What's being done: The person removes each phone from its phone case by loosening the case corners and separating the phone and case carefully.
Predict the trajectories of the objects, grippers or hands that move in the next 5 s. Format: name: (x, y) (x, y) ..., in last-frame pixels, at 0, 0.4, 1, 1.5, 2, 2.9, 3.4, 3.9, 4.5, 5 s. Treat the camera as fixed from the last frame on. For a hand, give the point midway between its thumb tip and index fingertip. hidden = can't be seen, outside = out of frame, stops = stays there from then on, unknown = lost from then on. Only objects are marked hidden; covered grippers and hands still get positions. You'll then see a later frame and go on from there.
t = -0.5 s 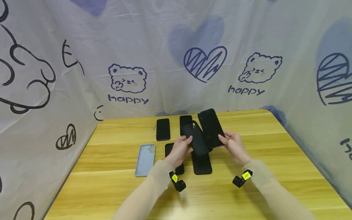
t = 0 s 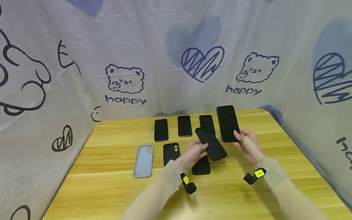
black phone case: (211, 144) (221, 152) (225, 156) stops
black smartphone: (228, 123) (235, 124) (236, 127) (235, 128) (235, 128) (234, 129) (236, 129) (237, 127) (232, 123) (230, 123)
left hand: (206, 140) (214, 147) (216, 150) (219, 151) (216, 151) (218, 151) (228, 167) (224, 167) (215, 152) (184, 142)
right hand: (229, 129) (235, 129) (235, 131) (236, 132) (234, 133) (234, 133) (235, 133) (238, 130) (233, 125) (230, 123)

